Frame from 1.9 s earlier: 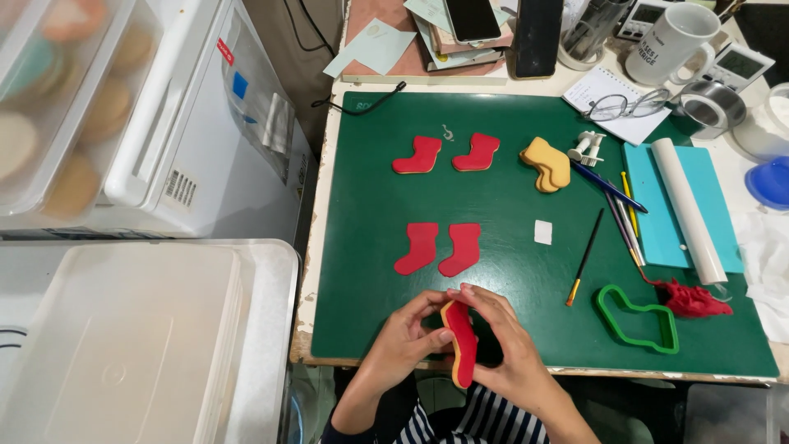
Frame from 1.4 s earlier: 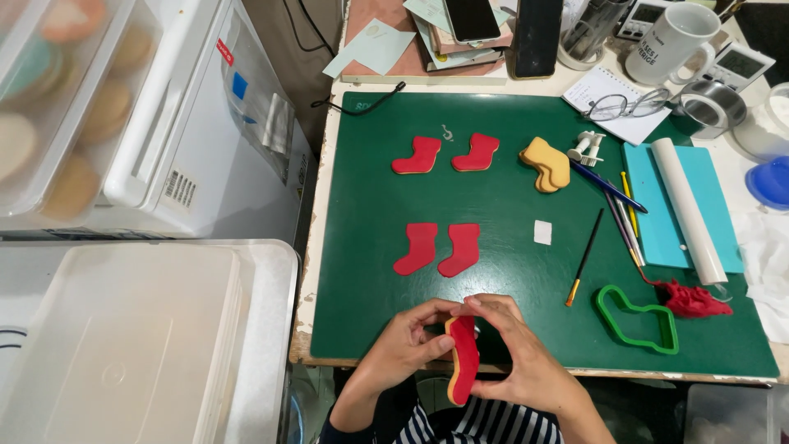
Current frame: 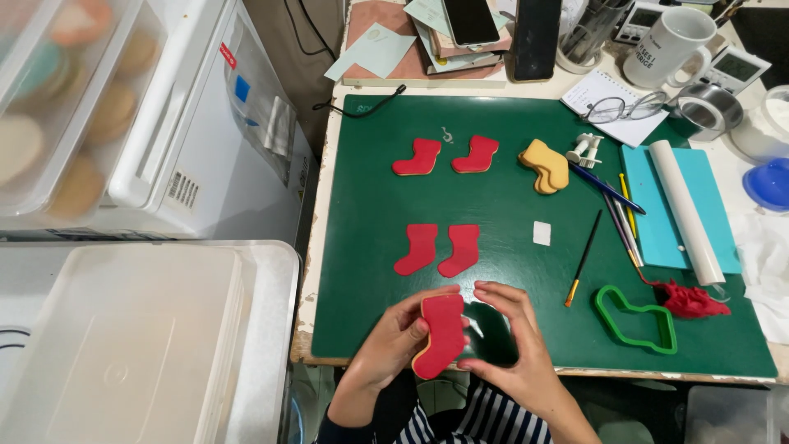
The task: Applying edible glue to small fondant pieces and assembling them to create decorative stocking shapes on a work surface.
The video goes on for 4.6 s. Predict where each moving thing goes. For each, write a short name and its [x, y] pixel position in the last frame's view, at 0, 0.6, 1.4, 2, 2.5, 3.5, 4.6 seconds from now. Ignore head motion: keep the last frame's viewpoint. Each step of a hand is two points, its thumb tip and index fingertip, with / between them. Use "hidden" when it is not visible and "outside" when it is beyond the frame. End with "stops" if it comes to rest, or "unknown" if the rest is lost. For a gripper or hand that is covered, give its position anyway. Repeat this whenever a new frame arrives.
stocking cookie topped with red fondant: [440, 335] [444, 320] [449, 326] [439, 315] [441, 319] [430, 312] [402, 144]
left hand: [422, 323]/[458, 290] [438, 330]/[435, 289] [448, 342]/[439, 297] [432, 322]/[428, 284] [434, 317]/[439, 301] [400, 286]/[448, 275] [405, 109]/[400, 114]
right hand: [460, 363]/[475, 295] [460, 351]/[458, 297] [446, 365]/[458, 302] [491, 369]/[473, 303] [472, 371]/[465, 324] [506, 333]/[502, 288] [614, 324]/[590, 307]

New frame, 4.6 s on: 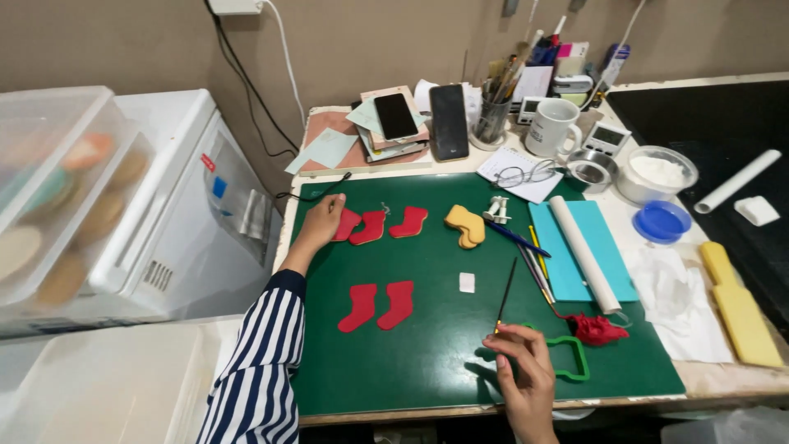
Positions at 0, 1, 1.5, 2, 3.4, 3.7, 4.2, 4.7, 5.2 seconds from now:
plain stocking-shaped cookie: [466, 222] [466, 222] [451, 223] [410, 316] [431, 390] [440, 360] [439, 355] [443, 360] [440, 368]
thin black paintbrush with gold tip: [507, 294] [507, 294] [507, 294] [498, 296] [717, 219] [711, 228] [548, 339] [504, 372] [517, 378]
left hand: [343, 196]/[344, 199] [447, 237]/[458, 188] [439, 233]/[445, 209] [407, 332]/[407, 279] [432, 394]/[423, 368] [435, 349]/[449, 338] [429, 346]/[454, 332] [434, 358]/[455, 343] [435, 364]/[458, 354]
right hand: [502, 354]/[486, 343] [496, 353]/[478, 352] [467, 359]/[458, 355] [501, 317]/[503, 323] [696, 213]/[699, 218] [696, 227]/[691, 229] [512, 335]/[502, 327] [476, 359]/[466, 349] [490, 361]/[482, 349]

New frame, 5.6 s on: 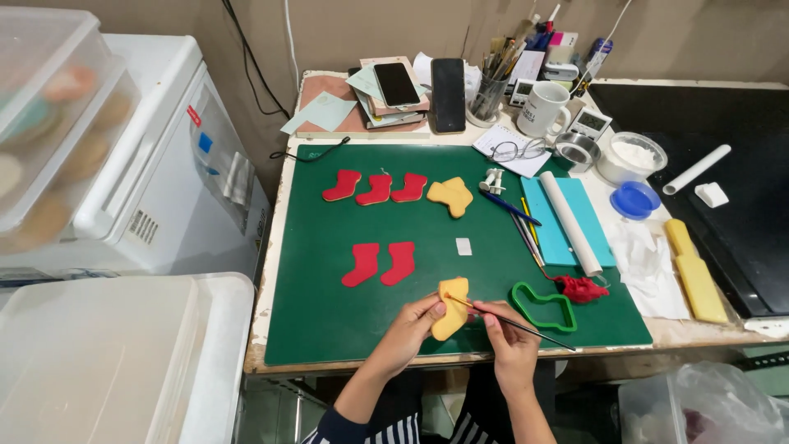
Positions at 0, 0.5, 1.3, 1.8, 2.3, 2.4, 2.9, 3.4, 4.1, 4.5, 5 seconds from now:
plain stocking-shaped cookie: [451, 307] [451, 308] [454, 314] [454, 312] [448, 292] stops
thin black paintbrush with gold tip: [510, 322] [526, 325] [520, 322] [707, 168] [680, 188] [675, 191] [578, 267] [512, 305] [528, 307] [522, 316] [515, 312]
left hand: [445, 305]/[463, 300] [446, 306]/[461, 302] [451, 308]/[468, 320] [445, 305]/[453, 281] [459, 323]/[431, 263] [457, 326]/[431, 264] [458, 324]/[438, 267] stops
right hand: [487, 314]/[475, 306] [501, 314]/[488, 312] [497, 314]/[480, 314] [706, 165]/[697, 170] [663, 192]/[658, 193] [658, 198]/[652, 202] [544, 268]/[537, 271] [491, 299]/[481, 302] [498, 304]/[490, 308] [491, 315]/[481, 319] [485, 316]/[475, 316]

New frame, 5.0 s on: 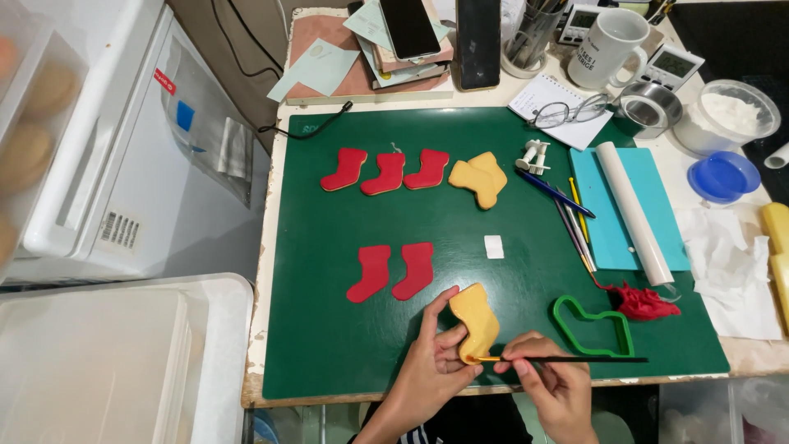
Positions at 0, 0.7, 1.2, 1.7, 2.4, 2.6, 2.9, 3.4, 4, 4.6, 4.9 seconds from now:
plain stocking-shaped cookie: [477, 322] [477, 323] [479, 325] [480, 325] [480, 324] [480, 325] [482, 326] [485, 326] [485, 339] [468, 344] [462, 346]
thin black paintbrush with gold tip: [558, 359] [583, 350] [595, 352] [597, 331] [591, 340] [587, 337] [581, 341] [585, 333] [543, 288] [547, 311] [547, 311]
small white square scraper: [493, 247] [493, 247] [493, 247] [493, 247] [493, 247] [493, 247] [493, 247] [493, 247] [493, 247] [474, 262] [426, 226]
left hand: [481, 366]/[456, 290] [483, 367]/[457, 291] [485, 367]/[460, 292] [484, 366]/[462, 291] [486, 368]/[461, 292] [484, 369]/[462, 293] [486, 369]/[465, 293] [487, 372]/[468, 293] [490, 390]/[469, 302] [462, 394]/[456, 309] [456, 395]/[452, 313]
right hand: [519, 360]/[505, 356] [542, 345]/[529, 346] [551, 340]/[539, 340] [559, 323]/[546, 324] [547, 323]/[534, 328] [545, 319]/[531, 322] [538, 324]/[524, 328] [543, 310]/[530, 313] [528, 285]/[559, 294] [476, 262]/[487, 255] [433, 220]/[431, 221]

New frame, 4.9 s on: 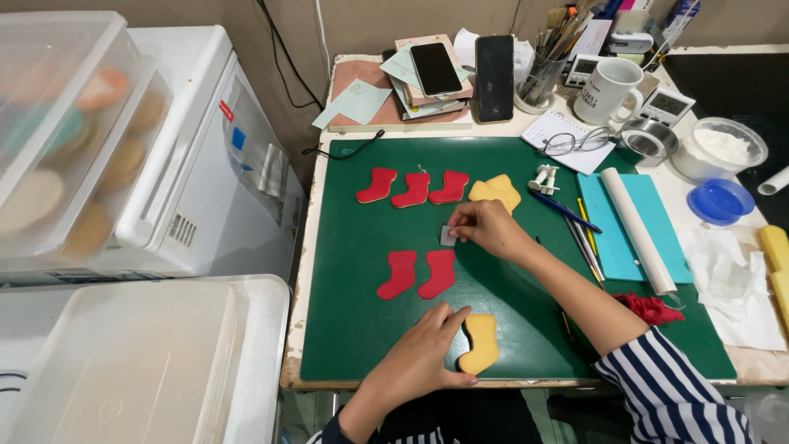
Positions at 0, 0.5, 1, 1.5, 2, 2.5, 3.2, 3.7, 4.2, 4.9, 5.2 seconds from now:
plain stocking-shaped cookie: [480, 344] [475, 331] stops
small white square scraper: [448, 236] [445, 235] [443, 238] [440, 241] [454, 235] [468, 229] stops
red fondant stocking cutout: [439, 274] [439, 274] [439, 274] [439, 274] [436, 277] [433, 279] [435, 288] [470, 333] [478, 333] stops
left hand: [474, 384]/[471, 311] [462, 362]/[465, 305] [418, 256]/[427, 244] [420, 247]/[424, 242] [429, 263]/[427, 254] [429, 267]/[424, 261] [412, 253]/[421, 252] [435, 327]/[449, 311] [440, 355]/[447, 320] [448, 356]/[447, 325] [469, 364]/[457, 320]
right hand: [454, 232]/[452, 232] [449, 230]/[447, 231] [449, 236]/[444, 232] [448, 239]/[442, 236] [448, 254]/[444, 254] [437, 280]/[436, 260] [436, 290]/[427, 286] [470, 328]/[467, 330] [476, 331]/[475, 333] [482, 319]/[480, 322] [487, 317]/[477, 319]

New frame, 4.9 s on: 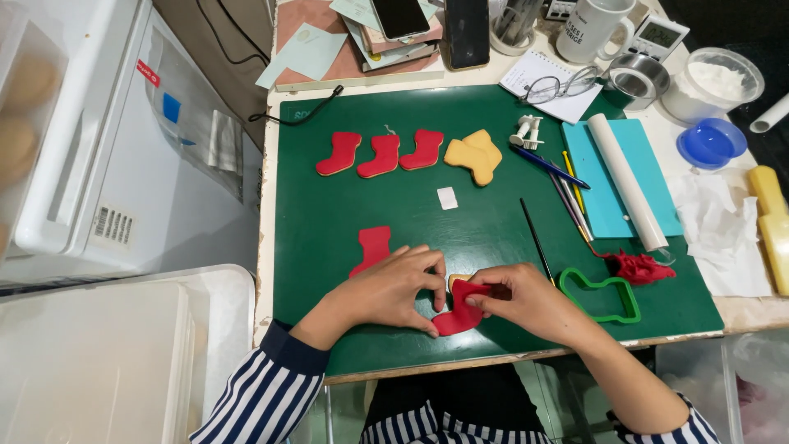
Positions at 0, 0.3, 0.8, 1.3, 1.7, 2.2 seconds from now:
left hand: [433, 342]/[430, 309] [456, 348]/[440, 303] [450, 336]/[443, 309] stops
right hand: [467, 300]/[466, 304] [473, 296]/[462, 299] [468, 316]/[459, 315] [466, 308]/[458, 309] [471, 304]/[466, 310] [474, 299]/[455, 286]

